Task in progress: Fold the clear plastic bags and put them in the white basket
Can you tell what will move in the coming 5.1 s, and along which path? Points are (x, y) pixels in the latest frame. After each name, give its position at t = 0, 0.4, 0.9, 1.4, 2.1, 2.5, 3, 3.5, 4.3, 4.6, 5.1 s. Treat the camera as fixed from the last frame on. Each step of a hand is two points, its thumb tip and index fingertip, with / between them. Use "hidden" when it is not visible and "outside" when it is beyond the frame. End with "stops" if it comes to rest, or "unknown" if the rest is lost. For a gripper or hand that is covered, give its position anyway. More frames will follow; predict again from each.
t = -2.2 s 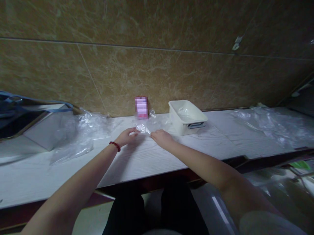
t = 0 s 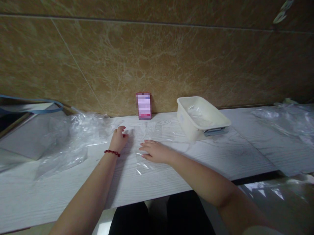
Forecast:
left hand: (127, 135)/(126, 128) (127, 132)/(124, 127) (135, 132)/(129, 125) (142, 136)/(139, 128) (132, 139)/(134, 136) (140, 144)/(139, 131) (137, 145)/(132, 131) (135, 140)/(138, 134) (140, 144)/(140, 133) (139, 145)/(140, 132) (140, 141)/(141, 134)
right hand: (143, 156)/(139, 150) (142, 158)/(139, 152) (144, 147)/(141, 142) (146, 139)/(143, 127) (148, 136)/(145, 138) (147, 136)/(144, 136) (146, 138)/(143, 136) (144, 136)/(143, 137) (149, 137)/(146, 136) (149, 136)/(147, 135) (150, 135)/(149, 136)

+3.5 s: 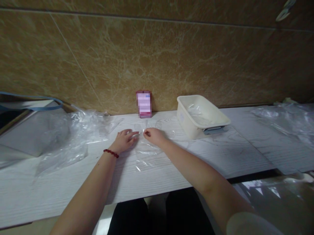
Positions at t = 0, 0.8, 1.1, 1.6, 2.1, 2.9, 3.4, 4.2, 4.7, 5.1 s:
clear plastic bag: (146, 144) (146, 144) (146, 144) (145, 144) (146, 144) (147, 143) (149, 143) (156, 139) stops
left hand: (135, 138)/(138, 132) (140, 142)/(140, 131) (139, 143)/(140, 130) (140, 139)/(141, 132) (140, 139)/(140, 132) (140, 143)/(139, 132) (137, 134)/(136, 125) (158, 133)/(159, 133) (161, 135)/(159, 132) (155, 136)/(157, 134)
right hand: (144, 134)/(143, 135) (149, 135)/(146, 134) (149, 134)/(147, 134) (150, 133)/(149, 134) (152, 133)/(151, 133) (156, 128)/(157, 126) (171, 135)/(175, 131) (164, 132)/(166, 133) (163, 138)/(160, 133) (168, 139)/(166, 136)

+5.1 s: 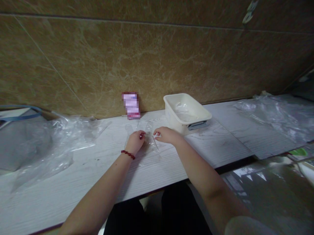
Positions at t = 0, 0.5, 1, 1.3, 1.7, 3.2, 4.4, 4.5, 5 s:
clear plastic bag: (144, 141) (144, 141) (144, 141) (144, 141) (144, 141) (143, 142) (141, 148) stops
left hand: (143, 137)/(146, 134) (142, 137)/(146, 133) (152, 149)/(152, 140) (153, 150)/(152, 140) (151, 150)/(150, 140) (137, 146)/(137, 139) (125, 172)/(128, 169) (126, 170)/(128, 168) (126, 174)/(130, 168)
right hand: (156, 138)/(154, 135) (154, 144)/(152, 139) (155, 146)/(153, 137) (155, 148)/(151, 138) (156, 138)/(152, 133) (153, 146)/(149, 134) (162, 164)/(157, 159) (160, 165)/(155, 158) (160, 166)/(156, 162)

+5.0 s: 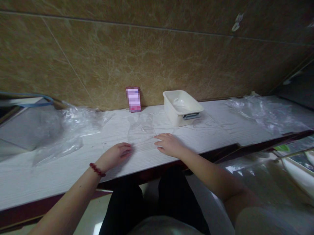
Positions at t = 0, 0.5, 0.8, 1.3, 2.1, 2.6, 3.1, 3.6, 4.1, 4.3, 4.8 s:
left hand: (130, 154)/(133, 151) (130, 150)/(132, 148) (128, 153)/(130, 151) (131, 152)/(131, 150) (124, 145)/(124, 148) (129, 146)/(136, 144) (129, 140)/(132, 142) (130, 134)/(128, 137) (129, 135)/(128, 137) (132, 134)/(131, 135) (135, 135)/(134, 136)
right hand: (159, 149)/(155, 146) (158, 145)/(155, 144) (153, 145)/(148, 136) (155, 147)/(147, 147) (151, 148)/(145, 136) (152, 145)/(144, 143) (151, 135)/(150, 140) (150, 129)/(151, 129) stops

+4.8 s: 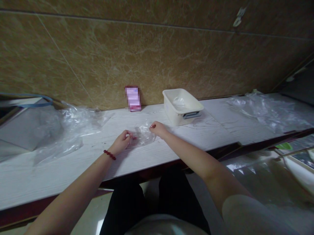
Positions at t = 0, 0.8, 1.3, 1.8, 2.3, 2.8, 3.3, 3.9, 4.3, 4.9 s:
left hand: (135, 135)/(133, 136) (127, 132)/(125, 132) (122, 138)/(116, 135) (127, 131)/(122, 132) (124, 137)/(119, 134) (122, 144)/(126, 143) (123, 141)/(129, 136) (125, 138)/(119, 133) (124, 142)/(123, 138) (129, 144)/(125, 135)
right hand: (150, 129)/(151, 128) (149, 128)/(150, 127) (149, 131)/(149, 125) (149, 131)/(149, 125) (149, 131)/(151, 127) (151, 133)/(149, 130) (151, 133)/(149, 129) (149, 134)/(149, 130) (150, 136)/(148, 133) (149, 137)/(148, 132)

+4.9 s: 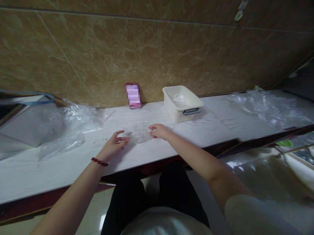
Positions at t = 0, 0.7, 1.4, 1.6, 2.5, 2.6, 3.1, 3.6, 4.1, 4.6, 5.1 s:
clear plastic bag: (137, 134) (135, 135) (137, 135) (137, 135) (137, 136) (138, 137) (139, 137) (139, 137) (139, 139) (142, 142) (143, 142)
left hand: (129, 140)/(126, 132) (123, 138)/(119, 134) (124, 135)/(125, 130) (133, 133)/(135, 127) (127, 136)/(122, 129) (125, 135)/(121, 128) (146, 146)/(143, 136) (141, 142)/(141, 133) (130, 129)/(138, 126) (131, 141)/(136, 134) (128, 138)/(130, 139)
right hand: (150, 134)/(148, 129) (149, 136)/(147, 129) (148, 131)/(148, 127) (142, 128)/(140, 126) (147, 127)/(149, 120) (150, 127)/(152, 120) (153, 143)/(150, 137) (148, 136)/(145, 135) (151, 133)/(148, 132) (152, 136)/(149, 134) (155, 136)/(154, 135)

